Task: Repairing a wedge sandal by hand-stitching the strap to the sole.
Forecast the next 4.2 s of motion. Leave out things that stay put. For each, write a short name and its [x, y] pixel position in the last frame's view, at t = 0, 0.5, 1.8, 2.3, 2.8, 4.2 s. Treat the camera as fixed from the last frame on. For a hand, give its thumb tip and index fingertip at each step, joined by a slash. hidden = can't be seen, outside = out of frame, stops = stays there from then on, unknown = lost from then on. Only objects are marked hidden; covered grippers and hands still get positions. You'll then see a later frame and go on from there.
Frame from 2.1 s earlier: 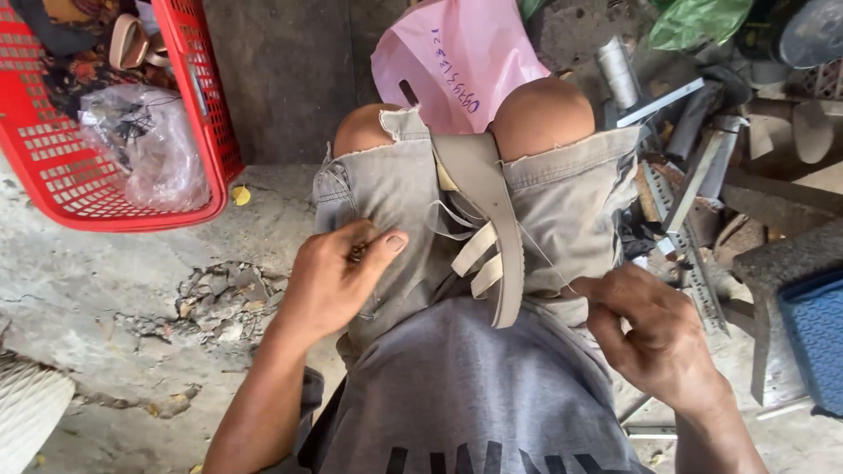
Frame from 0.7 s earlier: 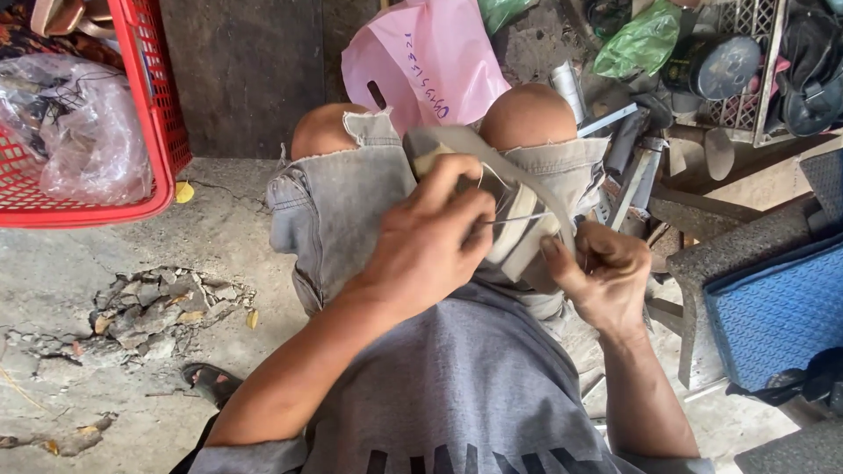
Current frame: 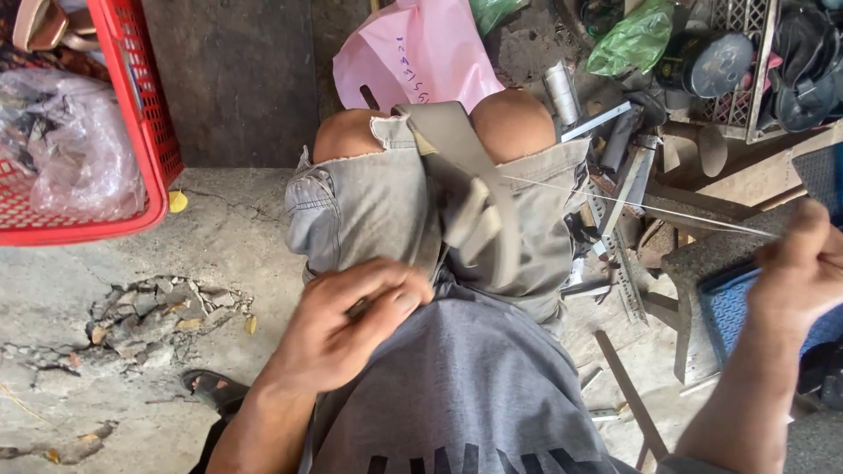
grey wedge sandal with cream straps: [468, 187] [469, 183] [486, 181] [487, 183] [495, 188] [476, 211]
stitching awl: [362, 307] [401, 241] hidden hidden hidden hidden
white stitching thread: [632, 204] [475, 168] [475, 168] [475, 168] [475, 168] [576, 139]
left hand: [406, 302]/[423, 299] [376, 296]/[376, 245] [473, 216]/[507, 164] [473, 218]/[493, 192] [461, 235]/[489, 200] [448, 225]/[457, 212]
right hand: [765, 215]/[743, 264] [483, 247]/[509, 218] [550, 219]/[532, 226] [550, 219]/[535, 231] [525, 256]/[540, 207] [522, 209]/[540, 190]

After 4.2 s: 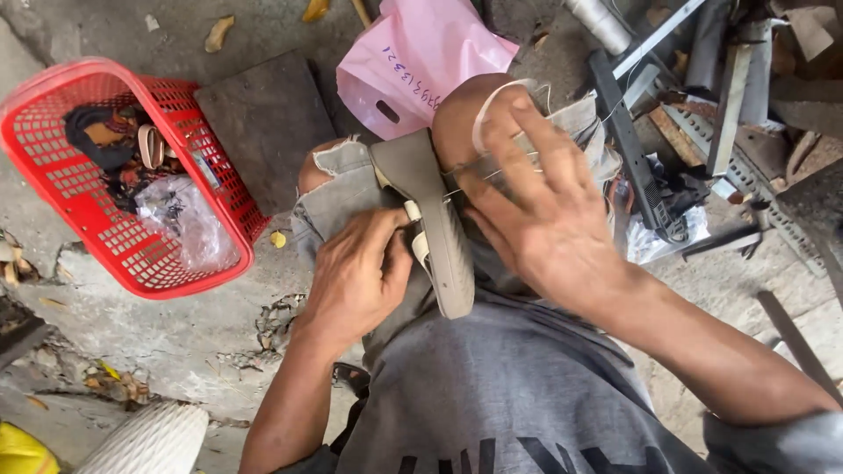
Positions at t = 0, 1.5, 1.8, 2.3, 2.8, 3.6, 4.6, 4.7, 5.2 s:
grey wedge sandal with cream straps: [428, 217] [430, 218] [430, 218] [443, 213] [440, 214] [415, 227] [421, 203] [423, 201] [437, 210]
stitching awl: hidden [334, 281] [396, 278] [432, 263] [451, 233] [345, 337] [451, 215] [449, 214] [444, 237]
white stitching thread: [494, 118] [491, 239] [463, 270] hidden hidden [585, 168] [419, 225] [419, 225] [527, 206]
left hand: [399, 239]/[406, 224] [360, 266]/[374, 270] [413, 271]/[399, 250] [429, 246]/[421, 268] [431, 218]/[431, 205] [362, 324]/[368, 324] [443, 265]/[446, 219] [442, 265]/[446, 220] [408, 262]/[436, 237]
right hand: [471, 205]/[475, 184] [562, 271]/[536, 264] [508, 343]/[498, 301] [484, 307]/[538, 289] [500, 299]/[548, 281] [658, 185]/[690, 204] [494, 225]/[499, 215] [499, 224]/[504, 218] [469, 283]/[493, 220]

